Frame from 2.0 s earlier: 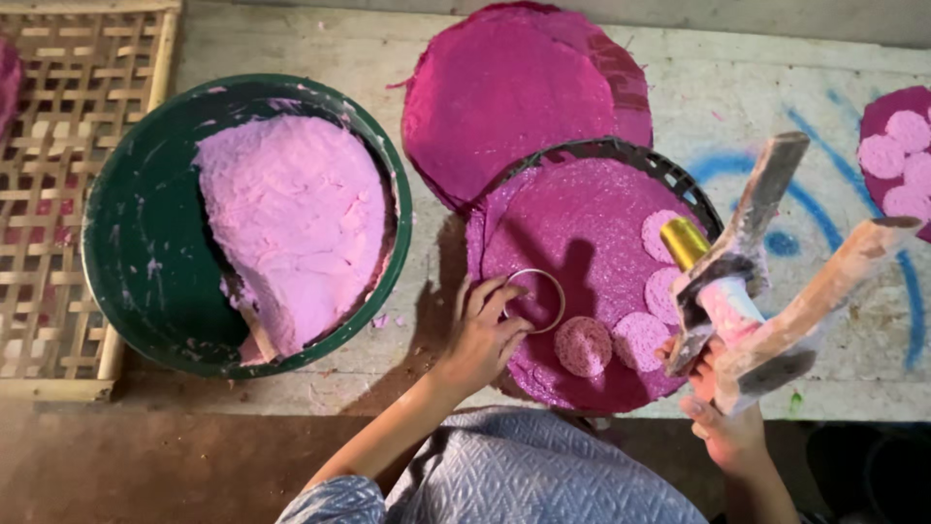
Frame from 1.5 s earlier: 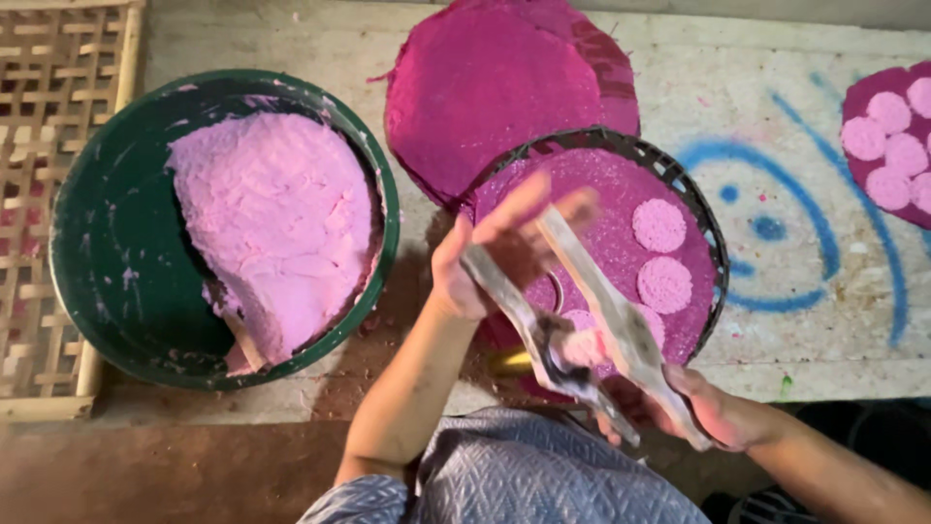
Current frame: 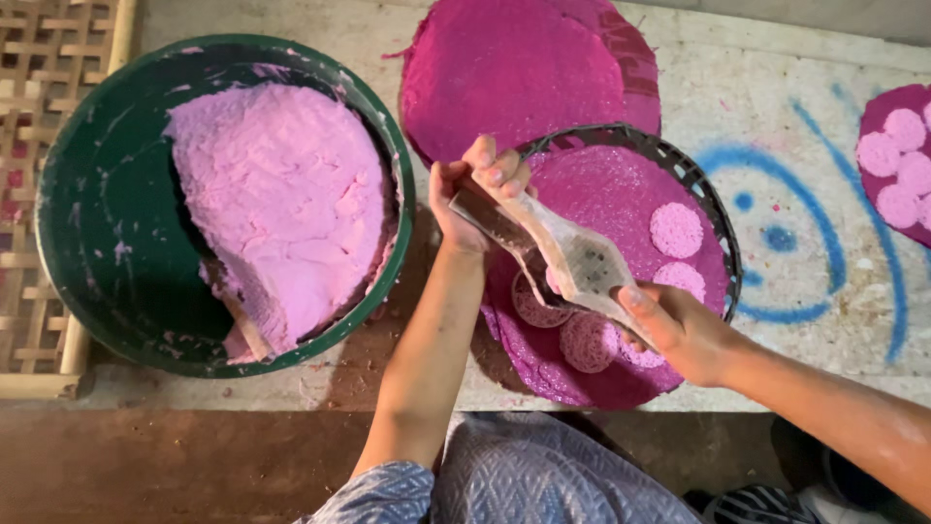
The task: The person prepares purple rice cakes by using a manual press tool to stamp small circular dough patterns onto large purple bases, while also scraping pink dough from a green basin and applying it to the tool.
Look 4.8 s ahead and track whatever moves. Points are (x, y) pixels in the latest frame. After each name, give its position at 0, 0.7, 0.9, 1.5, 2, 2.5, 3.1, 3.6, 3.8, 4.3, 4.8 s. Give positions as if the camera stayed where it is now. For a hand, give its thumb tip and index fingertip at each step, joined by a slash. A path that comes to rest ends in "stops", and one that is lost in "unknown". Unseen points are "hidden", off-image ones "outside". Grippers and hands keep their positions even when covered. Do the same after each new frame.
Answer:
wooden dough press with brass nozzle: (575, 265) (584, 270) (587, 268) (740, 262) (610, 266) (562, 224) (557, 203) (572, 204) (576, 206) (683, 207) (808, 322)
thin ring mold: (541, 297) (541, 297) (541, 297) (560, 253) (545, 246) (545, 246) (545, 246) (545, 246) (545, 246) (553, 243) (606, 276)
left hand: (446, 164)/(476, 168) (458, 170)/(499, 175) (468, 160)/(518, 158) (550, 298)/(553, 201) (477, 161)/(566, 134) (431, 139)/(464, 154) (438, 115)/(469, 137) (460, 118)/(487, 137) (463, 123)/(488, 141) (582, 245)/(538, 199) (626, 314)/(614, 219)
right hand: (627, 290)/(626, 332) (639, 289)/(642, 335) (634, 295)/(627, 330) (824, 335)/(705, 295) (679, 282)/(631, 310) (610, 229)/(628, 288) (603, 221)/(595, 244) (624, 216)/(632, 256) (618, 216)/(633, 258) (743, 296)/(671, 275) (831, 404)/(744, 360)

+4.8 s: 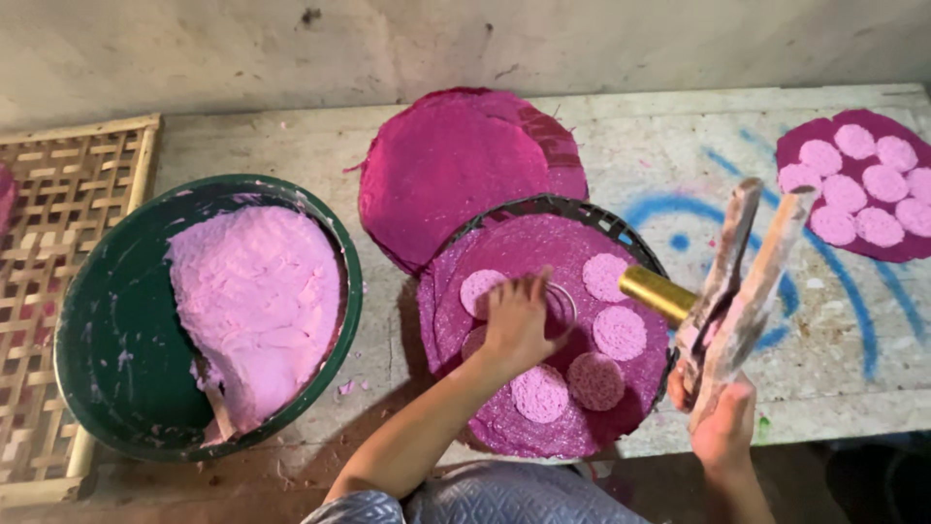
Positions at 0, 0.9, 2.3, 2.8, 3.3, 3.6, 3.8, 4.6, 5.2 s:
wooden dough press with brass nozzle: (720, 317) outside (58, 344) outside (105, 373) (68, 375) (69, 385) outside (56, 316)
thin ring mold: (548, 310) (534, 328) stops
dough-covered wooden spatula: (218, 408) (218, 408) (225, 350) (180, 422) (144, 369) outside (151, 382) outside (97, 363)
left hand: (571, 341)/(540, 257) (282, 515)/(294, 503) (102, 348)/(94, 338) (5, 342)/outside (113, 374)/(147, 338) (94, 379)/(75, 343) (113, 386)/(89, 334) (0, 362)/outside (71, 327)/(19, 284)
right hand: (753, 390)/(682, 366) outside (271, 352)/(253, 341) (245, 422)/(241, 400) (120, 413)/(118, 398) (88, 404)/(71, 379) (123, 403)/(118, 387) (122, 373)/(113, 339) (179, 385)/(173, 354)

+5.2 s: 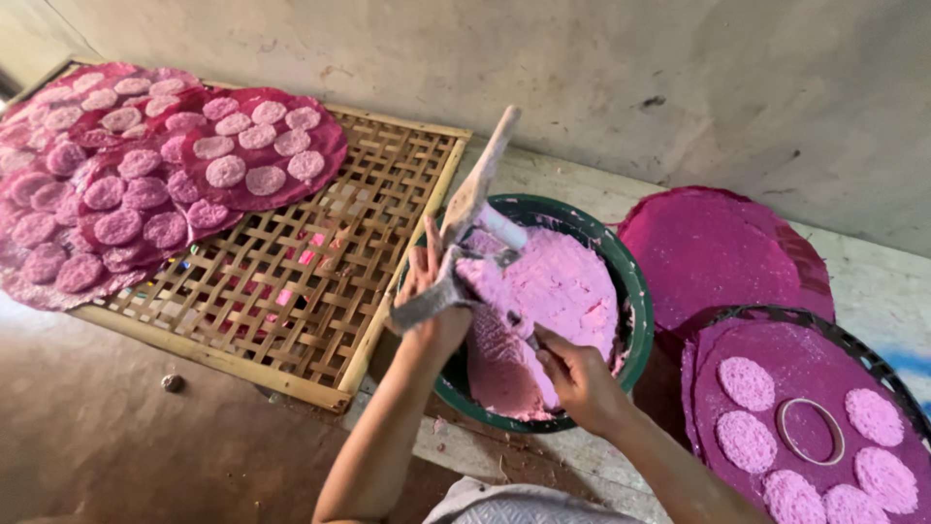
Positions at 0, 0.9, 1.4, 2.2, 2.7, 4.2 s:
wooden dough press with brass nozzle: (458, 262) (818, 454) (925, 497) outside outside (860, 387)
thin ring mold: (810, 432) (810, 432) (810, 432) (813, 424) hidden (823, 414)
dough-covered wooden spatula: (509, 310) (537, 396) stops
left hand: (459, 274)/(451, 230) (739, 469)/(739, 424) outside/(930, 486) (788, 463)/(815, 432) (844, 360)/(883, 347) (753, 274)/(774, 284)
right hand: (542, 350)/(535, 324) outside outside outside outside (916, 426)/(904, 476)

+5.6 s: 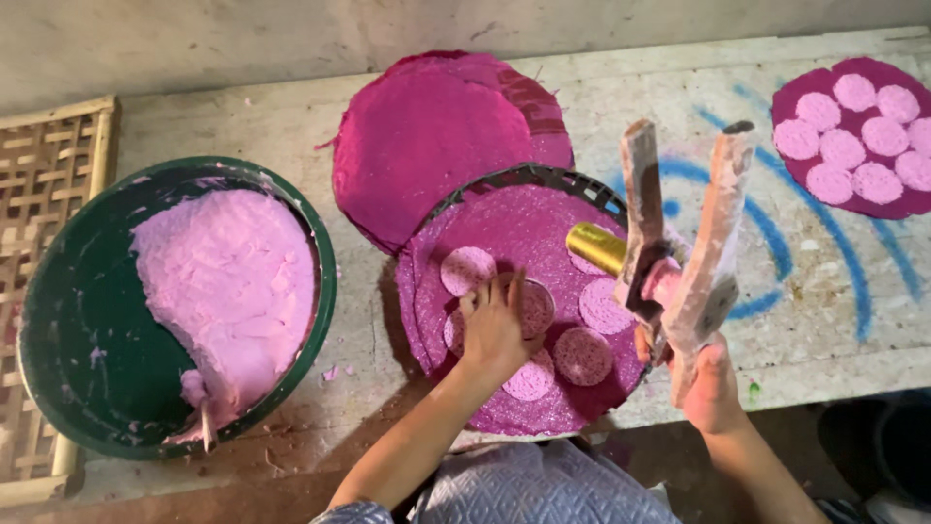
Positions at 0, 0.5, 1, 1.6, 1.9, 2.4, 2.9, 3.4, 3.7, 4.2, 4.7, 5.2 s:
wooden dough press with brass nozzle: (669, 282) (709, 299) (593, 285) (536, 243) (549, 226) (546, 239) (554, 220) (626, 210) (693, 268) (702, 282) (424, 510) outside
thin ring mold: (525, 309) (533, 258) (530, 259) (527, 262) (527, 262) (527, 262) (527, 262) (538, 262) (526, 242) (489, 229) stops
left hand: (545, 341)/(518, 266) (549, 284)/(523, 214) (470, 177)/(546, 164) (432, 188)/(448, 196) (449, 172)/(462, 179) (448, 182)/(463, 188) (449, 165)/(465, 171) (552, 280)/(514, 224) (540, 275)/(499, 208) (503, 268)/(492, 244) (459, 401)/(469, 310) (188, 468)/(240, 404)
right hand: (726, 354)/(649, 327) (768, 373)/(683, 326) (655, 295)/(626, 332) (577, 249)/(608, 293) (586, 234)/(597, 252) (588, 241)/(614, 282) (589, 231)/(601, 254) (681, 278)/(629, 289) (732, 323)/(667, 325) (731, 332)/(669, 334) outside/(449, 455) outside

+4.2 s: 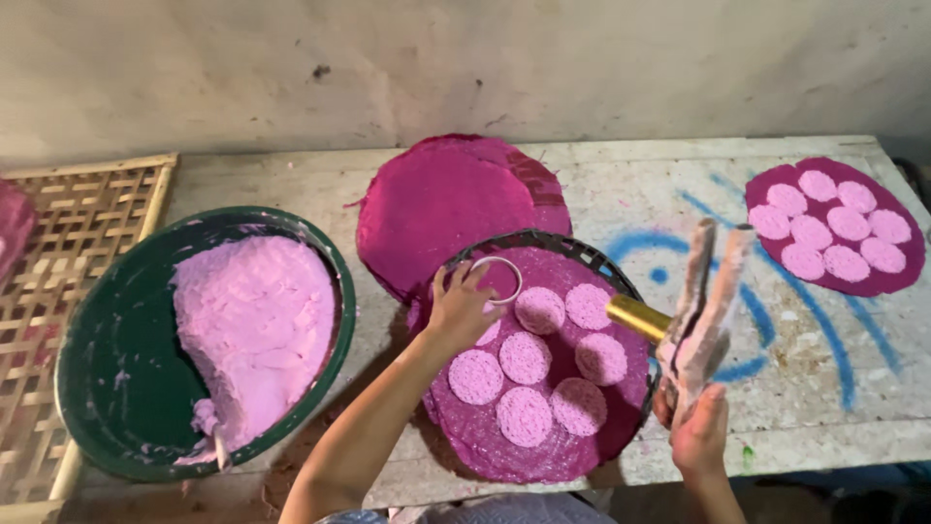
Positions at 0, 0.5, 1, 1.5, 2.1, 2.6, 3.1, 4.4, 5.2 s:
wooden dough press with brass nozzle: (692, 338) (415, 523) outside (13, 370) (35, 367) (29, 374) outside (10, 388) outside
thin ring mold: (495, 279) (481, 295) stops
dough-covered wooden spatula: (218, 442) (218, 442) (218, 442) (218, 442) (205, 396) (253, 439) (93, 414) (54, 375) (162, 406)
left hand: (505, 315)/(496, 292) (455, 424)/(469, 340) (204, 468)/(256, 414) (37, 420)/(52, 413) (69, 364)/(36, 341) (56, 365)/(24, 345) (6, 355)/outside (46, 402)/outside (5, 366)/outside
right hand: (721, 387)/(663, 388) outside/(442, 466) outside (63, 369)/(65, 318) (232, 408)/(230, 399) (260, 437)/(259, 435) (87, 428)/(102, 405) (99, 391)/(93, 373) (184, 444)/(175, 414)

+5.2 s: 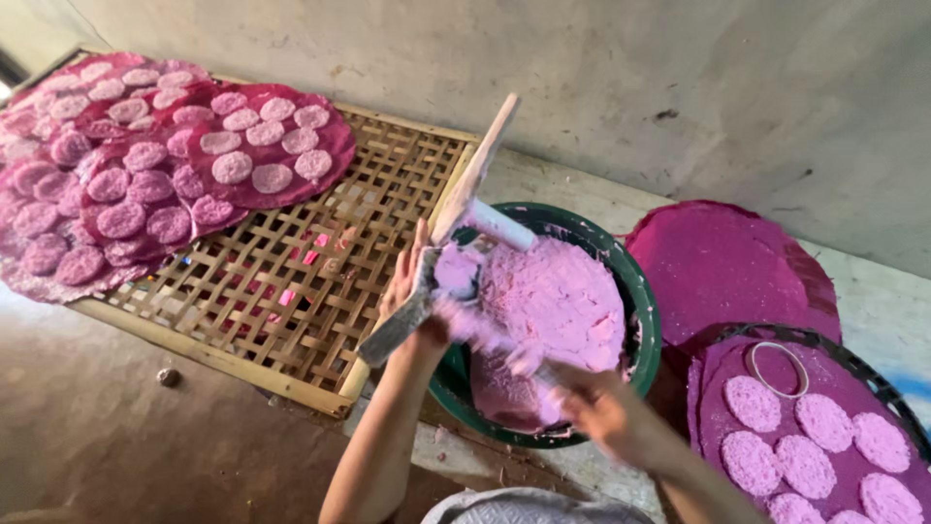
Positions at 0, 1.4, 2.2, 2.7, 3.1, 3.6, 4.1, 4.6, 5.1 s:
wooden dough press with brass nozzle: (444, 262) (408, 259) (767, 522) (869, 469) outside (924, 469) (916, 468) (823, 410) (836, 409)
dough-covered wooden spatula: (509, 352) (551, 361) (497, 375) stops
black basket tray topped with purple sheets: (815, 444) (815, 444) (815, 444) (815, 444) (757, 447) (806, 451) (841, 428) stops
left hand: (443, 274)/(426, 221) (432, 284)/(417, 242) (734, 520)/(734, 488) (843, 479)/(891, 444) (706, 329)/(712, 322) (699, 431)/(666, 393) (796, 347)/(854, 324) (716, 306)/(729, 311) (734, 312)/(749, 317)
right hand: (563, 400)/(539, 366) (607, 387)/(574, 373) outside outside/(877, 511) outside outside/(887, 516) outside (887, 450)/(863, 494) (902, 451)/(905, 497)

